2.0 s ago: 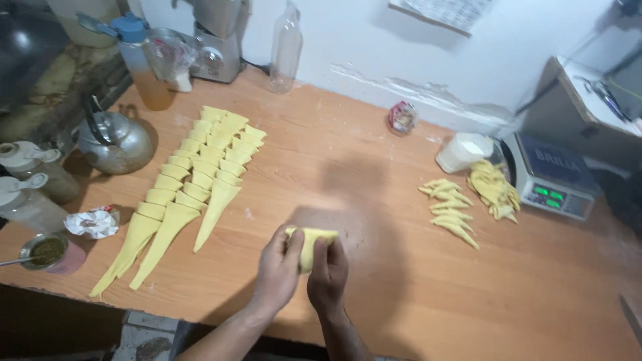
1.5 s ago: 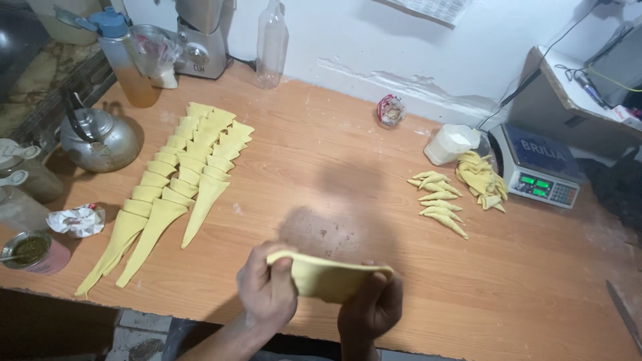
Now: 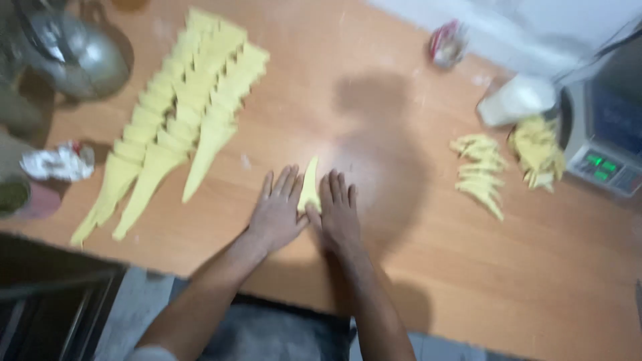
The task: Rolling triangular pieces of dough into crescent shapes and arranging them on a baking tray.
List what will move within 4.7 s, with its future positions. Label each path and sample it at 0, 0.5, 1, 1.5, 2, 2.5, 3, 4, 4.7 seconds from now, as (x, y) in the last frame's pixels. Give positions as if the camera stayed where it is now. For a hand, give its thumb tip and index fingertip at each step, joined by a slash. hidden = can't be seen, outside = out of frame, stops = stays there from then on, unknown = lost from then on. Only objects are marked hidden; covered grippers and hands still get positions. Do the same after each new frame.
yellow dough piece: (309, 196) (303, 222) (306, 209) (303, 233) (306, 219) (305, 212) (306, 230) (309, 230) (349, 194)
left hand: (308, 216)/(300, 180) (287, 253)/(295, 232) (302, 216)/(302, 175) (287, 248)/(294, 219) (300, 230)/(304, 207) (300, 244)/(298, 210) (301, 233)/(305, 219) (295, 242)/(305, 223) (358, 189)/(353, 171)
right hand: (308, 209)/(327, 180) (312, 256)/(310, 237) (305, 216)/(320, 188) (301, 262)/(305, 238) (309, 230)/(313, 211) (299, 244)/(310, 213) (317, 235)/(313, 223) (313, 228)/(318, 220) (353, 266)/(352, 269)

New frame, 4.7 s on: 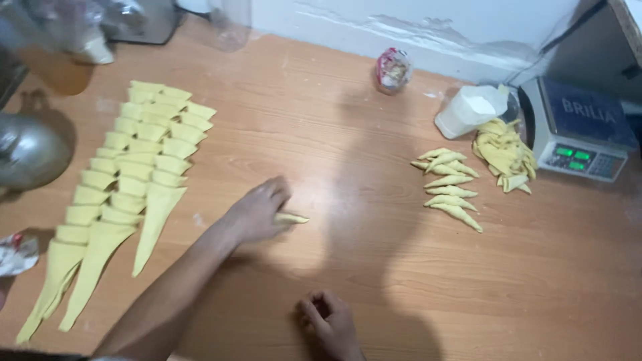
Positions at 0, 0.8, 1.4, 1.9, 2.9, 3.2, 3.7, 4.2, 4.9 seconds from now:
yellow dough piece: (285, 218) (375, 100) (375, 137) stops
yellow dough piece: (157, 216) (157, 216) (145, 193) (242, 246) (269, 275) (259, 234) (256, 244) (259, 259) (253, 240)
left hand: (296, 209)/(288, 189) (177, 214)/(175, 197) (138, 212)/(134, 201) (232, 280)/(229, 263) (201, 277)/(201, 257) (211, 279)/(219, 268) (242, 289)/(230, 251) (233, 295)/(241, 277) (235, 276)/(237, 261)
right hand: (306, 292)/(307, 294) (347, 120)/(354, 111) (228, 264)/(231, 243) (249, 254)/(238, 245) (310, 273)/(309, 259) (286, 269)/(283, 262) (244, 288)/(258, 248) (255, 294)/(253, 283) (256, 269)/(257, 258)

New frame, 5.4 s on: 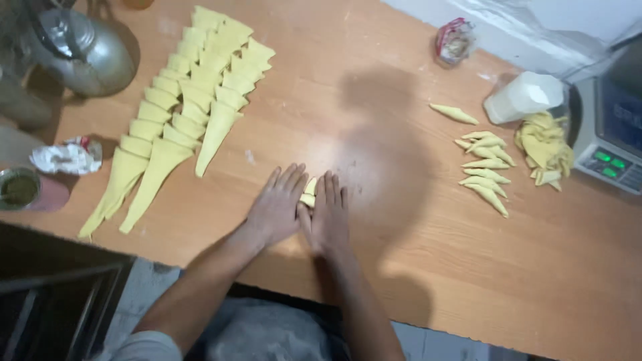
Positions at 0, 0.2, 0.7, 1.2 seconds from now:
yellow dough piece: (309, 197) (307, 212) (309, 182) (307, 227)
left hand: (304, 218)/(303, 182) (300, 221)/(304, 193) (300, 225)/(309, 189) (303, 224)/(310, 211)
right hand: (301, 215)/(320, 185) (304, 222)/(315, 200) (298, 224)/(315, 194) (318, 223)/(316, 212)

